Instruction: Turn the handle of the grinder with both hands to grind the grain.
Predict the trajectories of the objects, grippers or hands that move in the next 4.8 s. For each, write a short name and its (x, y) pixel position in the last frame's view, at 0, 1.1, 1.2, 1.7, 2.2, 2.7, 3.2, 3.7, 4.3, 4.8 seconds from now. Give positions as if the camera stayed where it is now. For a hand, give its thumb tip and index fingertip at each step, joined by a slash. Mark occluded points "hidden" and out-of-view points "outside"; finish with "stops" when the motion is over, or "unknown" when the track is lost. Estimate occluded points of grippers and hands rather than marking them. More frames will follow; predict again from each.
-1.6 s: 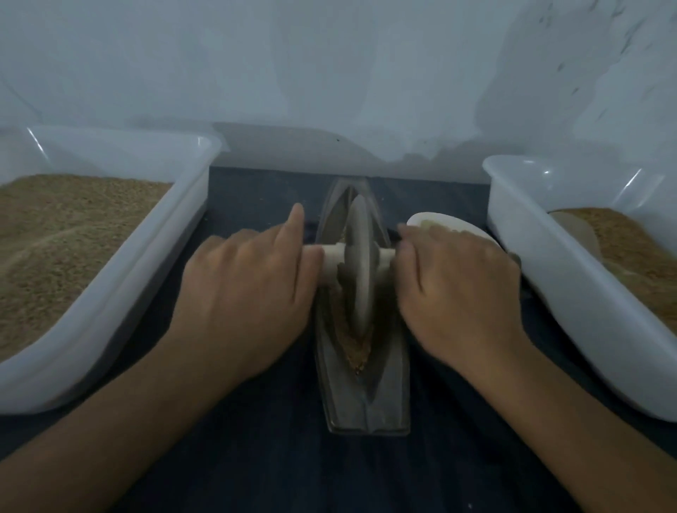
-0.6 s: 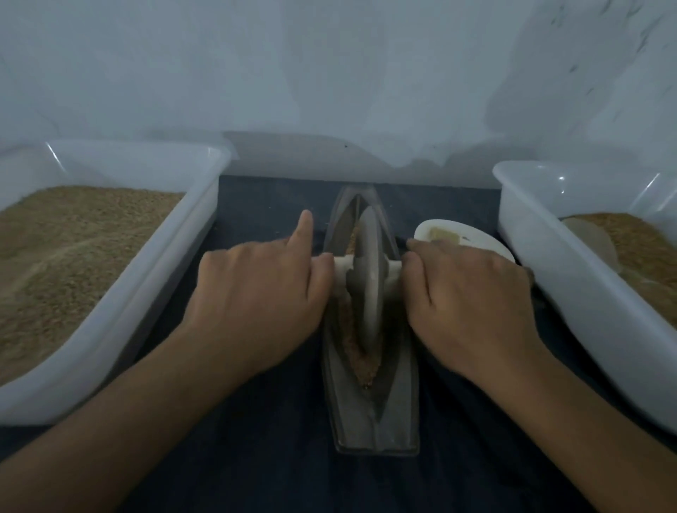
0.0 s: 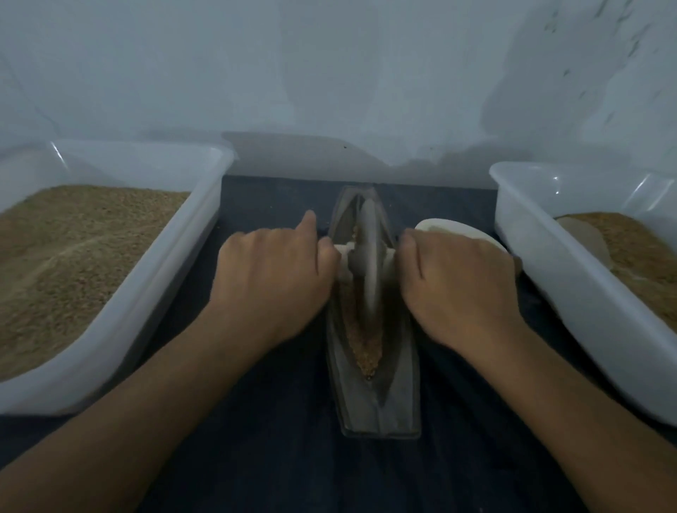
metal grinding wheel with white-wrapped wooden handle: (370, 261) (374, 264) (371, 243) (366, 268) (373, 219) (362, 281) (366, 213) (362, 256) (372, 272) (373, 211)
left hand: (319, 241)/(307, 217) (328, 240)/(311, 229) (332, 215)/(310, 227) (311, 261)/(296, 263) (331, 194)/(317, 213) (312, 268)/(300, 251) (324, 196)/(314, 208) (320, 232)/(313, 239) (327, 251)/(312, 239) (340, 185)/(319, 198)
right hand: (414, 237)/(417, 267) (415, 237)/(412, 265) (409, 214)/(414, 247) (409, 243)/(405, 243) (404, 199)/(409, 229) (406, 259)/(408, 230) (398, 188)/(408, 222) (401, 227)/(408, 264) (414, 244)/(409, 247) (407, 199)/(413, 212)

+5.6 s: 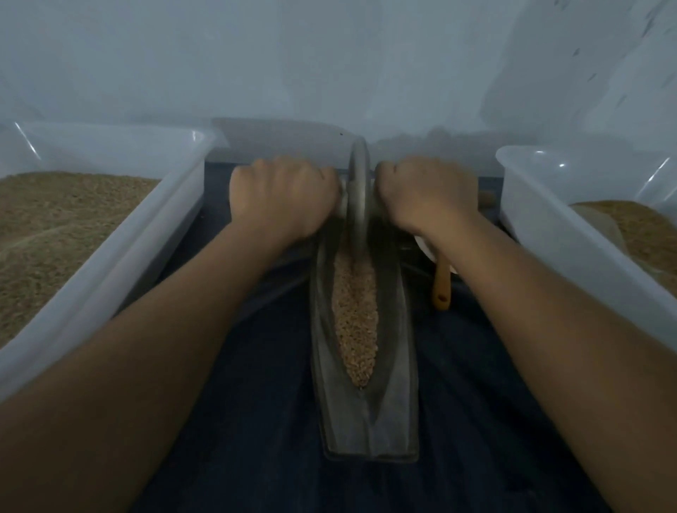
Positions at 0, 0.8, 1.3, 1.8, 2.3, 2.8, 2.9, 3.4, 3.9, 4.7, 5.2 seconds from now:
metal grinding wheel with white-wrapped wooden handle: (360, 195) (358, 202) (357, 273) (360, 205) (360, 227) (362, 259) (356, 272) (359, 207) (359, 232) (363, 212) (364, 279)
left hand: (311, 177)/(300, 192) (314, 182)/(304, 196) (309, 254)/(290, 199) (321, 194)/(304, 208) (327, 205)/(308, 201) (315, 237)/(297, 206) (310, 252)/(292, 207) (322, 189)/(304, 211) (328, 202)/(311, 185) (323, 182)/(311, 195) (314, 251)/(298, 222)
right hand: (391, 164)/(404, 198) (390, 163)/(402, 204) (402, 244)/(406, 226) (390, 174)/(401, 217) (393, 184)/(401, 236) (402, 237)/(405, 227) (399, 250)/(406, 216) (391, 176)/(399, 221) (390, 198)/(391, 227) (391, 174)/(393, 214) (404, 247)/(398, 218)

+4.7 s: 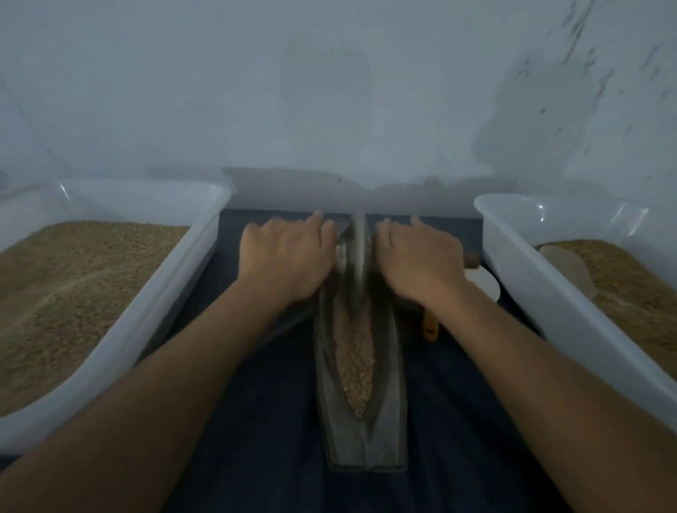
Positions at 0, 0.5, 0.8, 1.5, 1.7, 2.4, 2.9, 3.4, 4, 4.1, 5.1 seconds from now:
metal grinding wheel with white-wrapped wooden handle: (359, 255) (361, 315) (359, 240) (350, 240) (354, 267) (344, 262) (360, 248) (357, 298) (358, 305) (361, 303) (354, 239)
left hand: (324, 230)/(314, 240) (318, 292)/(304, 266) (319, 216)/(310, 235) (315, 223)/(307, 239) (318, 253)/(303, 272) (313, 250)/(303, 263) (324, 222)/(315, 240) (316, 275)/(305, 253) (316, 281)/(303, 257) (320, 272)/(308, 253) (320, 218)/(314, 231)
right hand: (382, 223)/(385, 256) (392, 288)/(389, 261) (385, 217)/(388, 246) (376, 213)/(384, 244) (383, 245)/(386, 271) (371, 225)/(384, 261) (388, 225)/(391, 251) (383, 270)/(385, 268) (389, 282)/(389, 267) (385, 269)/(386, 269) (379, 212)/(386, 243)

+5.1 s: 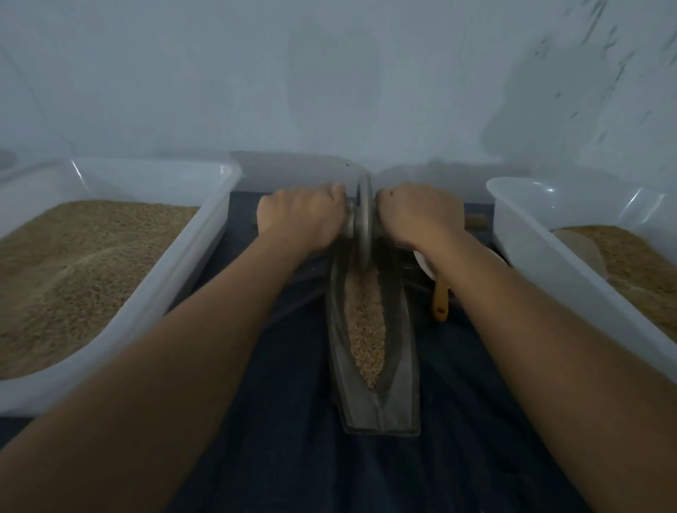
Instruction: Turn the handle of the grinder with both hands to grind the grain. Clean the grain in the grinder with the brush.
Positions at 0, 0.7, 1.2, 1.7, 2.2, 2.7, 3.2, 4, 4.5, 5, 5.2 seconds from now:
metal grinding wheel with white-wrapped wooden handle: (365, 219) (363, 217) (367, 250) (370, 288) (365, 237) (369, 223) (365, 278) (367, 249) (356, 232) (343, 221) (332, 210)
orange-handled brush: (441, 288) (441, 288) (441, 288) (441, 288) (441, 288) (441, 288) (441, 288) (441, 288) (441, 288) (441, 277) (439, 256)
left hand: (332, 198)/(324, 211) (331, 196)/(325, 207) (331, 220)/(323, 227) (326, 267)/(313, 241) (332, 217)/(323, 227) (334, 195)/(326, 214) (327, 250)/(317, 233) (333, 235)/(317, 243) (317, 213)/(305, 258) (305, 210)/(303, 255) (296, 210)/(299, 246)
right hand: (391, 192)/(397, 224) (393, 189)/(400, 217) (390, 210)/(397, 236) (402, 259)/(399, 236) (393, 211)/(396, 236) (397, 195)/(399, 229) (393, 247)/(389, 233) (386, 222)/(386, 219) (485, 225)/(473, 224) (444, 306)/(427, 292) (442, 255)/(436, 249)

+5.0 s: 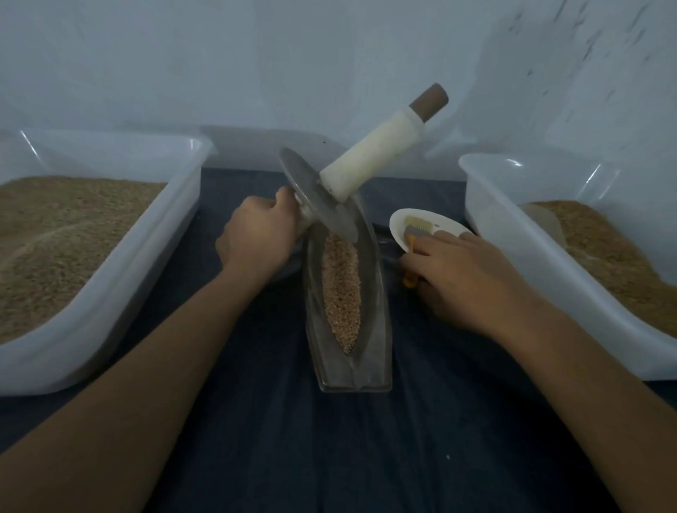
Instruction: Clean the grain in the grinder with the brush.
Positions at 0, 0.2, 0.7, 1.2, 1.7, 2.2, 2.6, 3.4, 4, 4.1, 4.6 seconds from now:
metal grinding wheel with white-wrapped wooden handle: (318, 196) (307, 184) (278, 176) (281, 177) (283, 179) (307, 190) (290, 181) (281, 175) (286, 178) (286, 179) (290, 182)
orange-handled brush: (415, 250) (411, 228) (361, 175) (374, 188) (359, 221) (359, 218) (393, 203) (379, 240) (384, 257) (381, 246) (382, 239)
left hand: (279, 185)/(279, 230) (271, 184)/(274, 222) (264, 202)/(277, 219) (266, 203)/(275, 220) (268, 200)/(278, 219) (276, 196)/(290, 227) (268, 201)/(279, 223) (256, 194)/(285, 218) (259, 198)/(286, 217) (260, 201)/(291, 217) (262, 199)/(280, 217)
right hand: (417, 277)/(401, 265) (414, 227)/(409, 222) (384, 144)/(389, 155) (411, 133)/(413, 149) (391, 170)/(395, 186) (388, 173)/(392, 186) (444, 118)/(445, 146) (402, 144)/(414, 177) (412, 170)/(417, 194) (408, 168)/(414, 192) (416, 160)/(419, 185)

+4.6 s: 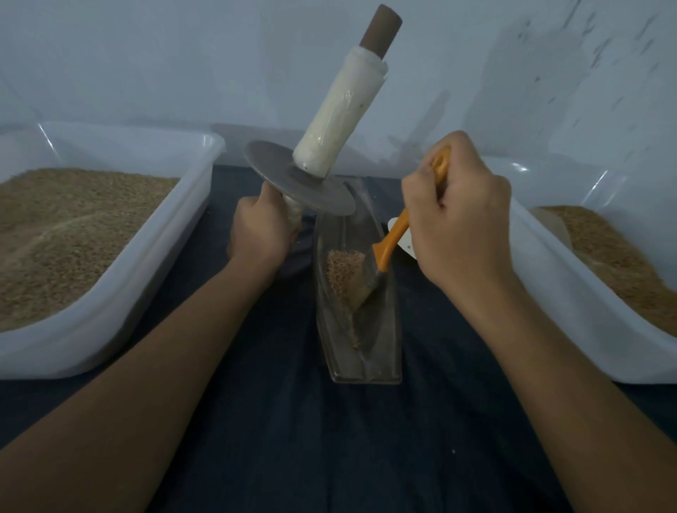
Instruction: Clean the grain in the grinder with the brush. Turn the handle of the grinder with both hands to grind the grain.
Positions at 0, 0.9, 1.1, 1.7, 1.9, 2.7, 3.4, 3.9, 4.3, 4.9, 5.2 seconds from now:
metal grinding wheel with white-wrapped wooden handle: (301, 179) (303, 179) (303, 179) (305, 182) (298, 181) (320, 206) (348, 216) (353, 240) (348, 214) (358, 200) (355, 237)
orange-handled brush: (396, 235) (394, 235) (404, 237) (424, 202) (469, 176) (427, 254) stops
left hand: (274, 196)/(291, 214) (275, 192)/(291, 214) (276, 192)/(300, 219) (269, 185)/(284, 220) (259, 178)/(273, 213) (281, 185)/(272, 232) (310, 190)/(289, 214) (313, 218)/(289, 243) (308, 194)/(290, 204) (325, 175)/(309, 184) (311, 217)/(295, 238)
right hand: (430, 159)/(432, 183) (428, 168)/(423, 186) (443, 167)/(438, 187) (484, 126)/(471, 149) (527, 119)/(515, 133) (456, 237)/(436, 236) (390, 189)/(406, 220) (407, 207)/(427, 252) (391, 178)/(410, 211) (397, 211)/(408, 206) (413, 214)/(426, 249)

